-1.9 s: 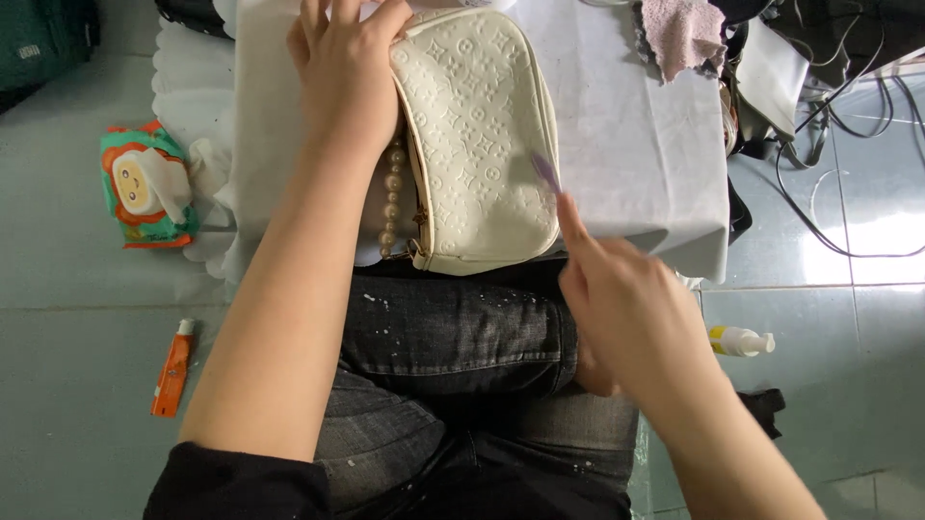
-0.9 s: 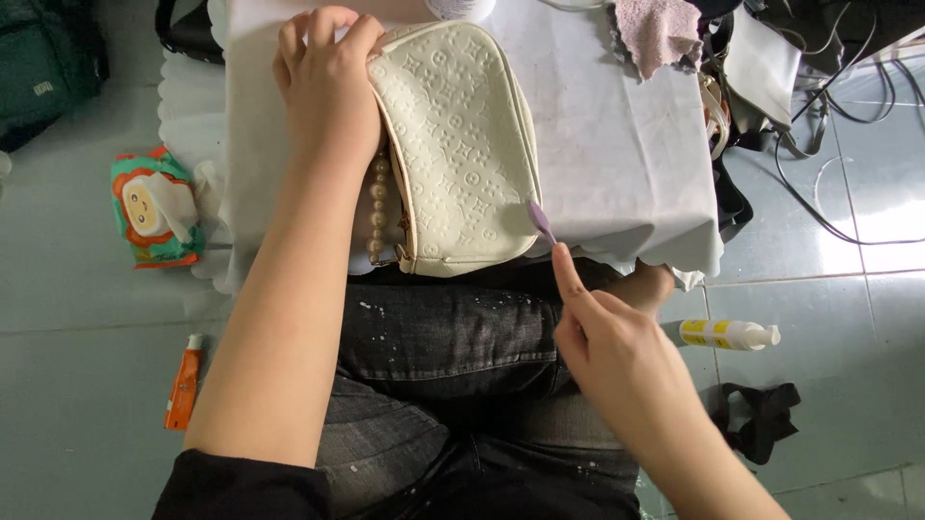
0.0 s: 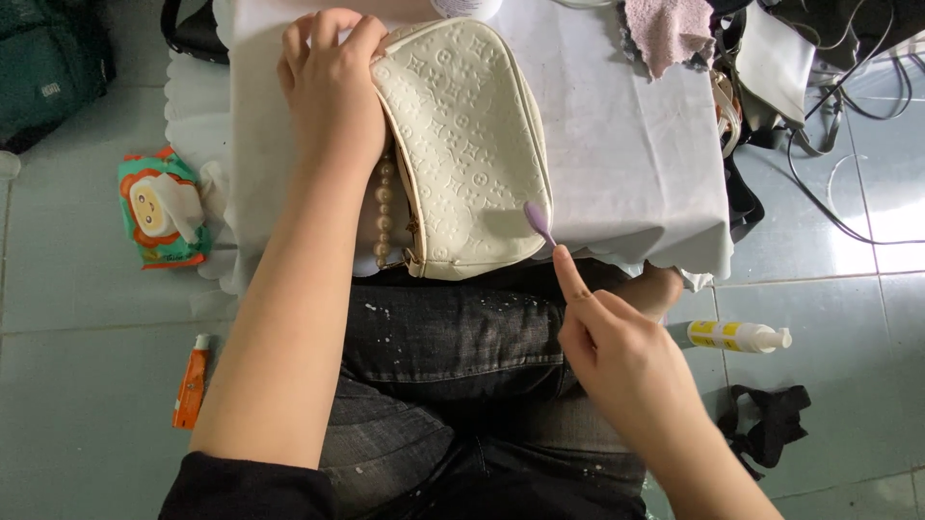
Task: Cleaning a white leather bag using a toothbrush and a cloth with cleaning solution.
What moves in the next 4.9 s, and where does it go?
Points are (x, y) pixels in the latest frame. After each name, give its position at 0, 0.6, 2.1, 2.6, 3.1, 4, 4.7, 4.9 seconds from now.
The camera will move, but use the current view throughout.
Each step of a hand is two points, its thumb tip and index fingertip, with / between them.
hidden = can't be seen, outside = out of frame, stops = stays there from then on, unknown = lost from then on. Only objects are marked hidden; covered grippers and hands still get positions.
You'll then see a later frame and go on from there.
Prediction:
purple and white toothbrush: (565, 261) (549, 235) (556, 154) (574, 235) (535, 109) (528, 107) (544, 236) (538, 226)
white leather bag with pearl strap: (465, 149) (461, 157) stops
right hand: (576, 317)/(565, 248) (618, 254)/(535, 234) (596, 184)/(553, 152) (630, 255)/(567, 231) (566, 139)/(527, 118) (565, 132)/(521, 116) (599, 251)/(533, 229) (589, 244)/(530, 221)

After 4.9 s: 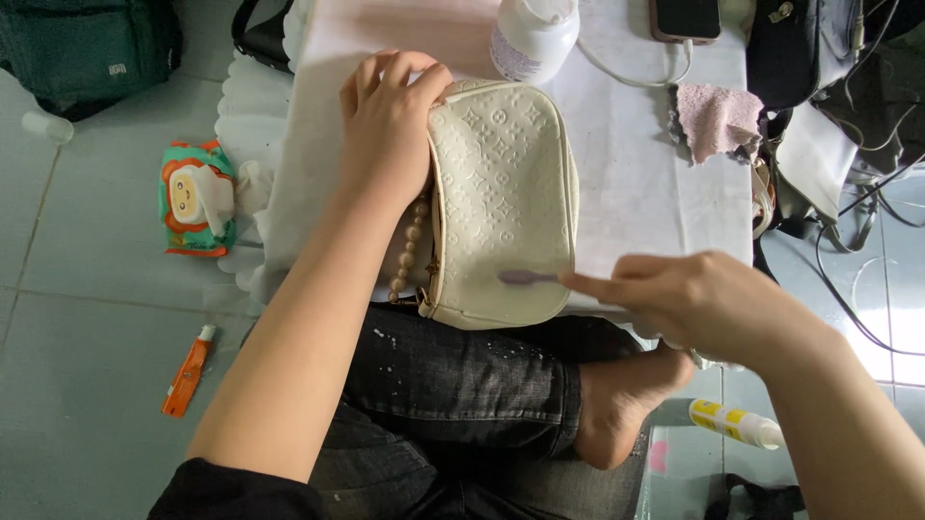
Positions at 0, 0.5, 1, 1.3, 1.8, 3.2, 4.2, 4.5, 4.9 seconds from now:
purple and white toothbrush: (572, 282) (564, 142) (562, 303) (543, 205) (510, 217) (555, 295) (513, 329) (571, 293) (584, 272)
right hand: (620, 308)/(565, 276) (594, 173)/(551, 151) (629, 341)/(555, 291) (590, 219)/(531, 192) (578, 256)/(514, 198) (567, 346)/(559, 285) (546, 379)/(531, 315) (573, 346)/(569, 289) (590, 326)/(580, 263)

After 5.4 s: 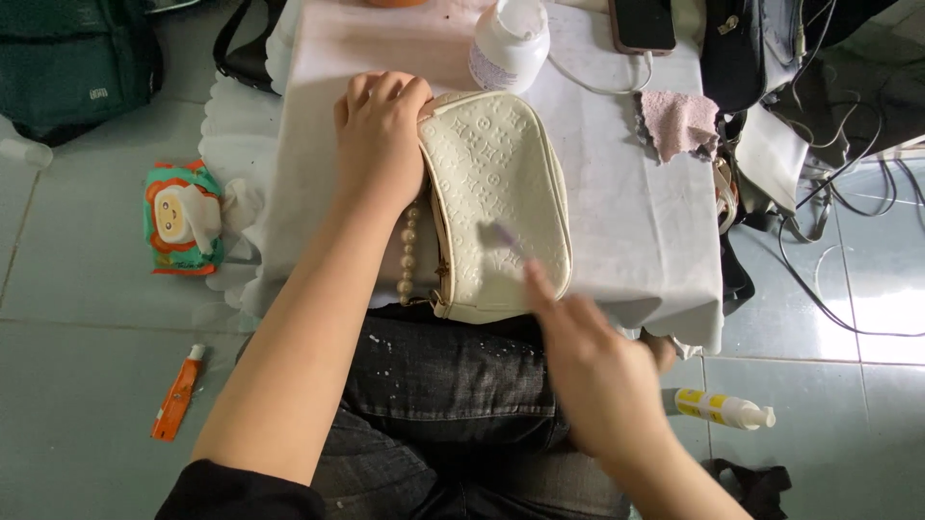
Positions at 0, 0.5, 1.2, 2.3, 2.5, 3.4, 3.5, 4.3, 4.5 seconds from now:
purple and white toothbrush: (533, 270) (504, 274) (558, 188) (492, 195) (530, 150) (664, 180) (653, 177) (648, 174) (639, 179)
right hand: (563, 323)/(545, 250) (614, 352)/(546, 280) (577, 247)/(559, 183) (539, 240)/(499, 185) (554, 199)/(526, 151) (664, 175)/(663, 175) (663, 178)/(660, 176) (662, 193)/(659, 186) (651, 197)/(652, 191)

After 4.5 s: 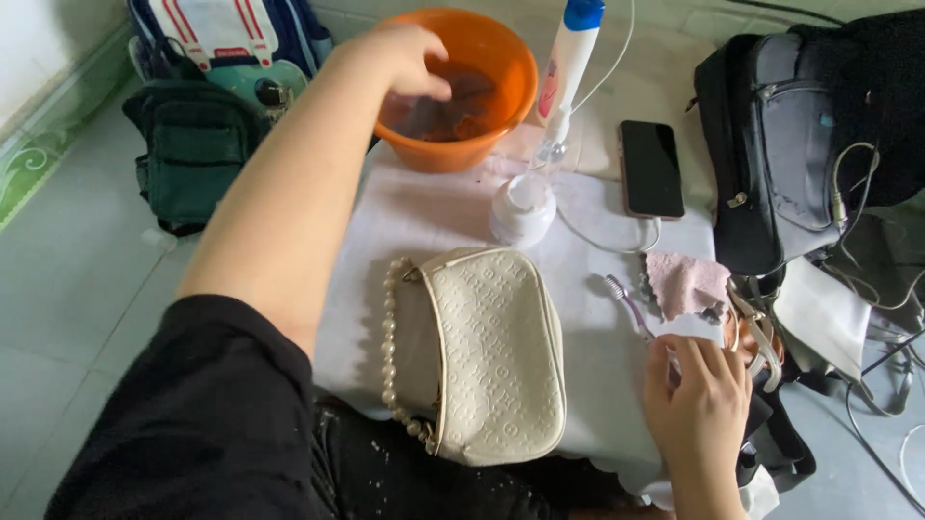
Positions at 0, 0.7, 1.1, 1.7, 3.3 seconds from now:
grey cloth: (441, 110) (450, 72) (433, 109) (420, 89) hidden
left hand: (438, 97)/(437, 58) outside/(460, 49) (446, 103)/(447, 99) (452, 28)/(436, 66) outside/(429, 6)
right hand: (660, 353)/(661, 347) (673, 352)/(663, 344) (684, 354)/(666, 344) (677, 354)/(659, 346) (674, 351)/(657, 346)

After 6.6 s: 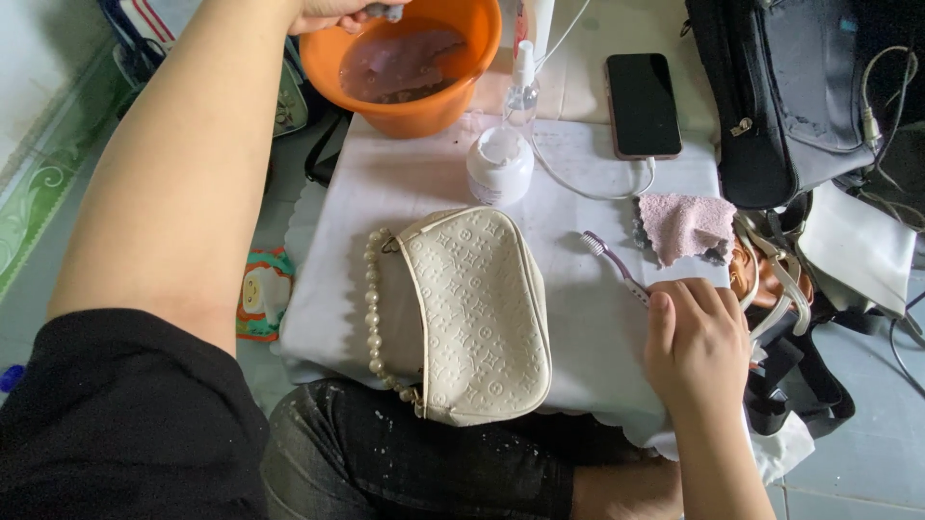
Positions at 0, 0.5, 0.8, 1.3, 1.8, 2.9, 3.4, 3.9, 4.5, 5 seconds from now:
purple and white toothbrush: (636, 289) (647, 301) (642, 298) (644, 307) (642, 309) (680, 278) (670, 285) stops
grey cloth: hidden (381, 9) (371, 17) (357, 30) (340, 44) (376, 126) stops
white wet wipe: hidden (281, 290) (281, 290) (281, 290) (281, 290) (281, 290) (282, 284) (174, 283) (445, 515) (485, 518)
right hand: (659, 294)/(648, 299) (660, 298)/(655, 299) (660, 287)/(654, 304) (631, 297)/(649, 302) (638, 298)/(651, 305) (714, 264)/(714, 263) unknown

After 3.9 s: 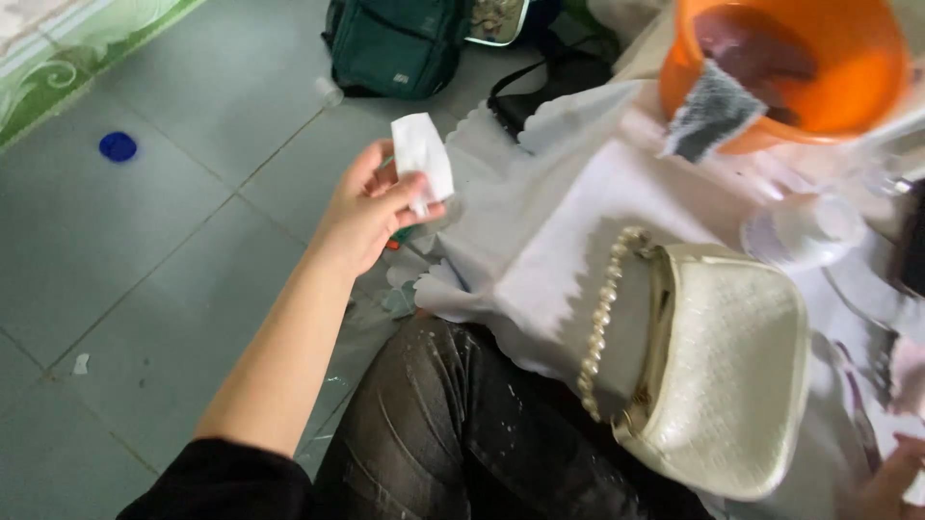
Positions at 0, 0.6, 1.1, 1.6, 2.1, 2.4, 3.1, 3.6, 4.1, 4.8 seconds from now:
white leather bag with pearl strap: (720, 365) (720, 365) (720, 365) (720, 365) (720, 365) (720, 365) (720, 365) (720, 365) (702, 347) (712, 348)
white wet wipe: (422, 159) outside outside outside outside outside outside (878, 441) hidden hidden
left hand: (428, 183)/(424, 152) outside (650, 515)/(656, 512) outside/(661, 482) (649, 519)/outside outside outside (704, 397)/(691, 337) (693, 358)/(697, 230) (680, 371)/(691, 237)
right hand: (918, 459)/(904, 452) outside outside outside outside outside outside outside/(904, 464) (741, 265)/(758, 239) (692, 269)/(708, 250)

